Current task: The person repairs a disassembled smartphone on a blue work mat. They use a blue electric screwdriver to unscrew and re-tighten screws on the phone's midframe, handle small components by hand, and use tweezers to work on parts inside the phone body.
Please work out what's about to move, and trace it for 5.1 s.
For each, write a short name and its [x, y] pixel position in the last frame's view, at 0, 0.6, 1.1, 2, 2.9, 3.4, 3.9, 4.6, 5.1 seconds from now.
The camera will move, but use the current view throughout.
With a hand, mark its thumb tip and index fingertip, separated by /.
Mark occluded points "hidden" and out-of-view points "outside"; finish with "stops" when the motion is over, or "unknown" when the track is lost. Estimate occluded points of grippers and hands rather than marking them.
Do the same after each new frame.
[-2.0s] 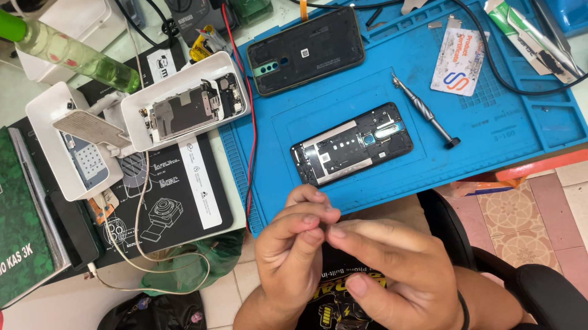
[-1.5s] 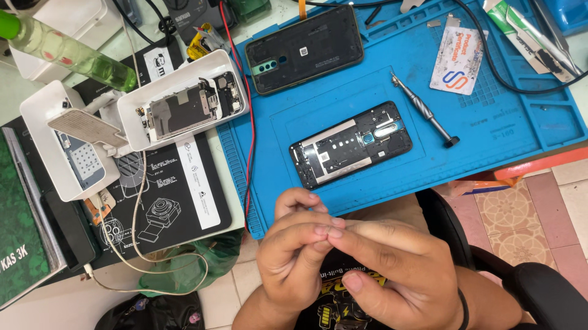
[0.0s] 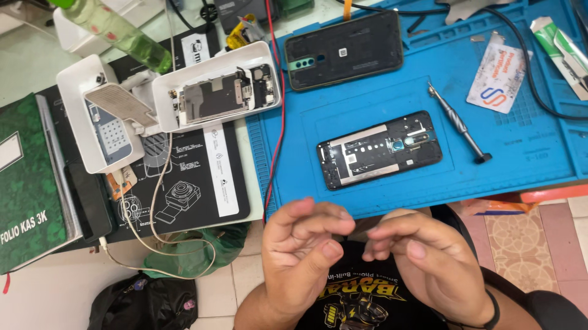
silver precision screwdriver with black cap: [458, 123] [458, 123] [460, 122] [523, 104] [491, 128] [484, 125] [483, 129] [464, 126] [488, 119]
left hand: [334, 251]/[309, 201] [347, 255]/[314, 208] [376, 307]/[399, 311] [437, 145]/[450, 125] [446, 108]/[456, 90] [428, 108]/[443, 91] [394, 124]/[406, 96] [397, 128]/[421, 94] [403, 117]/[434, 92]
right hand: [414, 246]/[378, 234] [453, 222]/[427, 205] [465, 142]/[472, 127] [559, 110]/[542, 121] [515, 125]/[513, 132] [514, 124]/[511, 135] [486, 134]/[500, 127] [478, 128]/[492, 121] [500, 122]/[515, 122]

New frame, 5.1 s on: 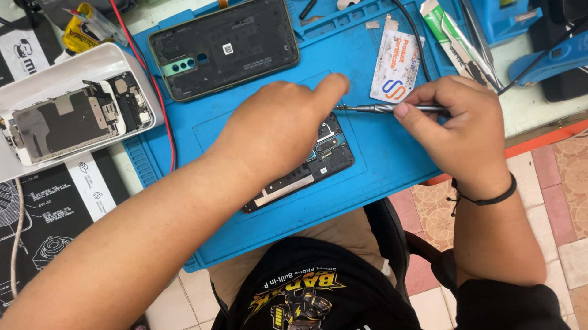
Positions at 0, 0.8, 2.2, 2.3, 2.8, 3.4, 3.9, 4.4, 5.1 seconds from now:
silver precision screwdriver with black cap: [390, 108] [388, 106] [397, 114] [393, 120] [376, 120] [367, 115] [330, 120] hidden hidden
left hand: [309, 116]/[334, 87] [306, 117]/[319, 81] [308, 134]/[308, 119] [307, 133]/[306, 116] [310, 132]/[313, 114] [312, 124]/[316, 115] [313, 111]/[318, 117] [317, 125]/[316, 114] [314, 125]/[315, 116]
right hand: [400, 110]/[413, 109] [399, 111]/[408, 109] [407, 120]/[420, 108] [400, 126]/[414, 113] [378, 128]/[389, 109] [373, 120]/[382, 107] [351, 130]/[352, 117] [353, 125]/[334, 112] [341, 132]/[344, 114]

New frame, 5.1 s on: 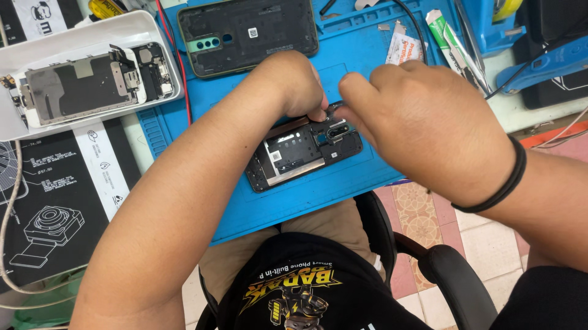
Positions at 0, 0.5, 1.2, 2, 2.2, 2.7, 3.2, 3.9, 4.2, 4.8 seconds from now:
silver precision screwdriver with black cap: hidden hidden [409, 105] [339, 118] [310, 119] [279, 120] hidden hidden hidden [255, 124]
left hand: [318, 120]/[319, 112] [316, 114]/[321, 113] [328, 119]/[340, 84] [293, 139]/[288, 98] [270, 175]/[237, 101] [281, 190]/[215, 115] [276, 188]/[212, 120] [278, 187]/[204, 122] [278, 187]/[206, 122] [278, 188]/[210, 122]
right hand: [356, 116]/[361, 99] [355, 127]/[364, 110] [414, 114]/[427, 97] [349, 112]/[359, 109] [309, 115]/[326, 104] [277, 114]/[286, 102] [260, 125]/[265, 113] [256, 120]/[243, 99] [260, 122]/[238, 105] [252, 136]/[255, 112]

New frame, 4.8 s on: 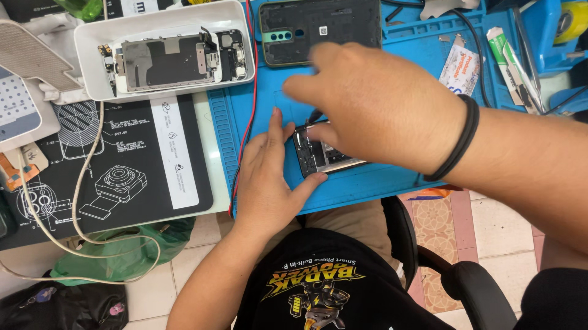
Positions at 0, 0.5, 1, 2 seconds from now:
silver precision screwdriver with black cap: [317, 114] [352, 115] [340, 117] hidden
left hand: [321, 179]/[271, 109] [296, 152]/[291, 143] [312, 161]/[283, 122] [325, 178]/[266, 109]
right hand: [313, 124]/[318, 103] [354, 127]/[353, 110] [338, 119]/[345, 105] [310, 120]/[320, 114]

